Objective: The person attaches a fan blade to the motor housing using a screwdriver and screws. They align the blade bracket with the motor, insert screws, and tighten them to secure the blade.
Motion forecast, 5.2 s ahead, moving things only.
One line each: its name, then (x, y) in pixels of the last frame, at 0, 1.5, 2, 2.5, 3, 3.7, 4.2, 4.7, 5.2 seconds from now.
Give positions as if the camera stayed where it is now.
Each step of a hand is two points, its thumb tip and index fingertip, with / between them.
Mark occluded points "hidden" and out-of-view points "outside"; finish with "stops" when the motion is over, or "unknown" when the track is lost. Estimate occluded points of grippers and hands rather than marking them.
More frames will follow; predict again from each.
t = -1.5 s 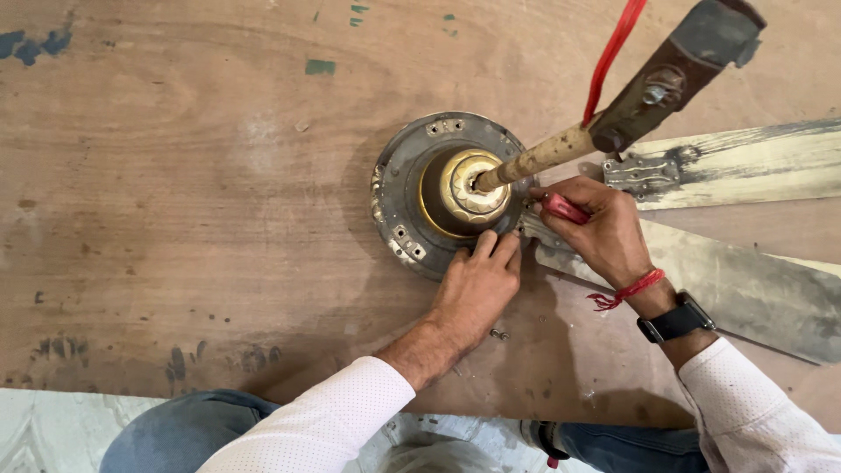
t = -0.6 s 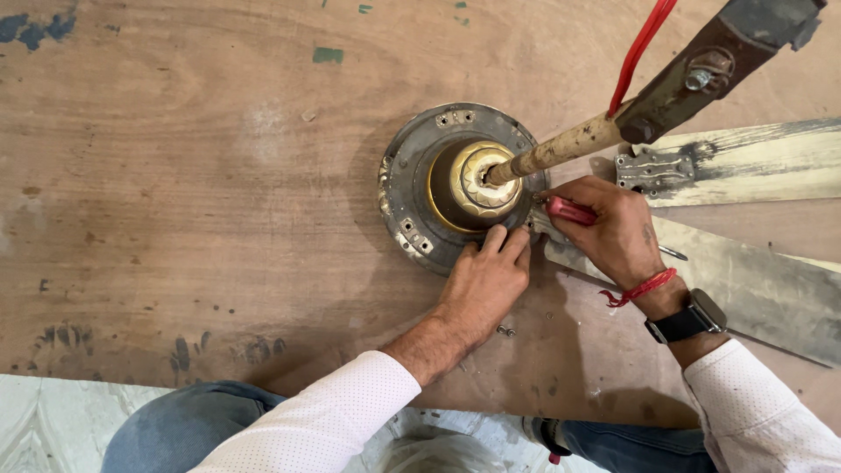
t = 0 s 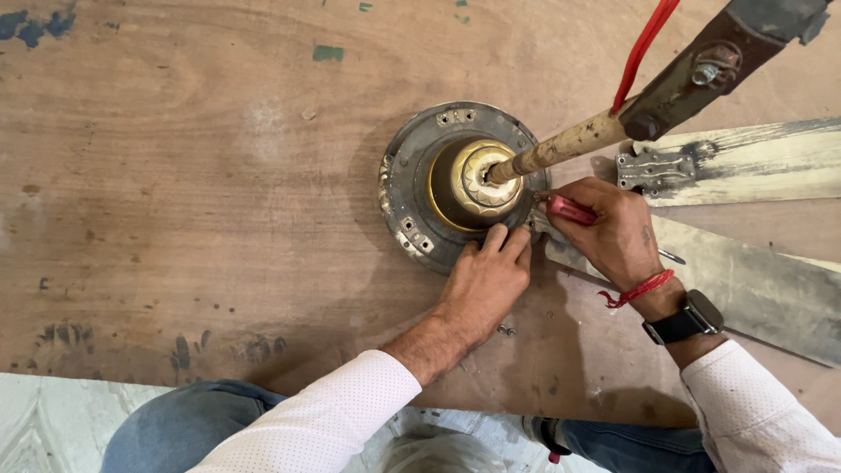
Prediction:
red-handled screwdriver: (576, 212) (625, 190) (618, 195) (624, 190) (622, 189) (603, 200) (598, 204) (600, 201) (601, 195)
right hand: (550, 212)/(552, 196) (632, 189)/(680, 149) (615, 190)/(664, 162) (622, 180)/(669, 161) (617, 180)/(666, 156) (599, 210)/(649, 189) (599, 214)/(644, 189) (600, 213)/(652, 184) (612, 204)/(666, 176)

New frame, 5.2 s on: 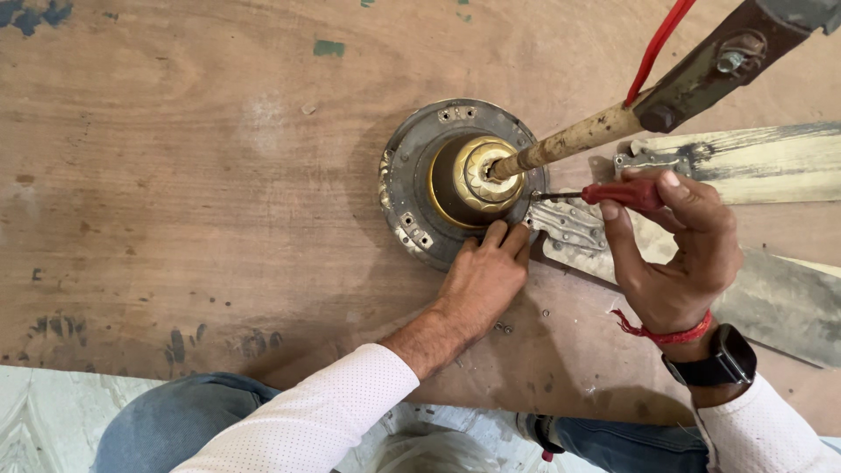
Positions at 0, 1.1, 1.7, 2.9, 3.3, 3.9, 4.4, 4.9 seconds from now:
right hand: (613, 203)/(669, 175) (634, 202)/(660, 188) (629, 203)/(658, 203) (647, 200)/(669, 188) (646, 196)/(680, 188) (653, 198)/(679, 194) (648, 197)/(678, 197) (649, 194)/(674, 206)

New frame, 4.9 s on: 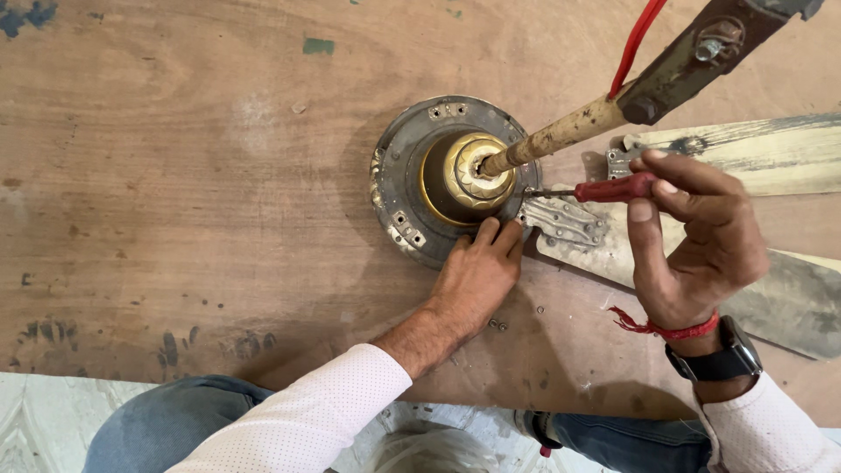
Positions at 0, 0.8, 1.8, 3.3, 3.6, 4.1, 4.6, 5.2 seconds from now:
red-handled screwdriver: (594, 192) (592, 191) (592, 190) (594, 187) (595, 183) (608, 181) (623, 191) (626, 205)
small metal screw: (527, 192) (526, 191) (526, 192) (526, 191) (529, 194) (547, 207) (564, 226) (574, 238)
right hand: (641, 190)/(666, 201) (630, 192)/(659, 199) (629, 190)/(662, 193) (631, 186)/(671, 188) (634, 184)/(674, 186) (643, 171)/(668, 171) (660, 167)/(682, 168) (648, 189)/(675, 184)

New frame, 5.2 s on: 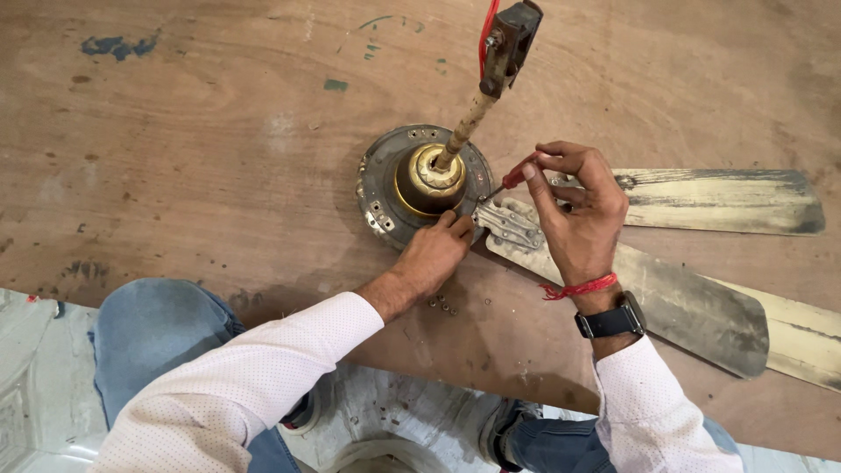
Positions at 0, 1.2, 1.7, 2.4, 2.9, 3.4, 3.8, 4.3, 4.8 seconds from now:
red-handled screwdriver: (514, 177) (486, 181) (488, 178) (499, 169) (491, 163) stops
small metal screw: (481, 201) (448, 194) (447, 197) (453, 187) stops
left hand: (440, 261)/(464, 238) (469, 248)/(480, 235) (463, 248)/(477, 235) (445, 252)/(471, 230) (441, 257)/(460, 241) stops
right hand: (528, 167)/(543, 162) (505, 179)/(520, 175) (506, 175)/(525, 165) (519, 163)/(537, 148) (510, 167)/(525, 144) (510, 164)/(526, 146) stops

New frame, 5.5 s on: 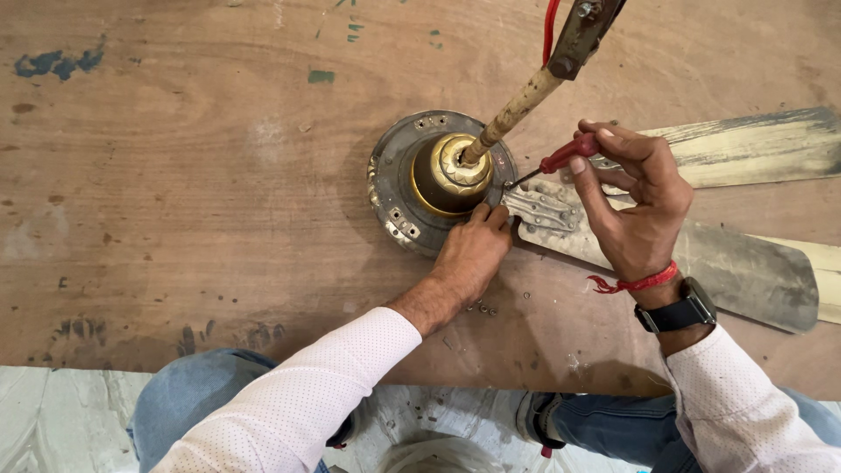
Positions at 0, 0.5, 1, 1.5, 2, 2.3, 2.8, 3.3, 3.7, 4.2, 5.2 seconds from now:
right hand: (578, 160)/(599, 140) (584, 154)/(606, 146) (585, 156)/(606, 154) (585, 158)/(604, 156) (585, 156)/(604, 156) (587, 155)/(608, 156) (585, 154)/(610, 158) (585, 157)/(609, 155) (580, 158)/(604, 156) (578, 159)/(604, 153) (583, 157)/(611, 151)

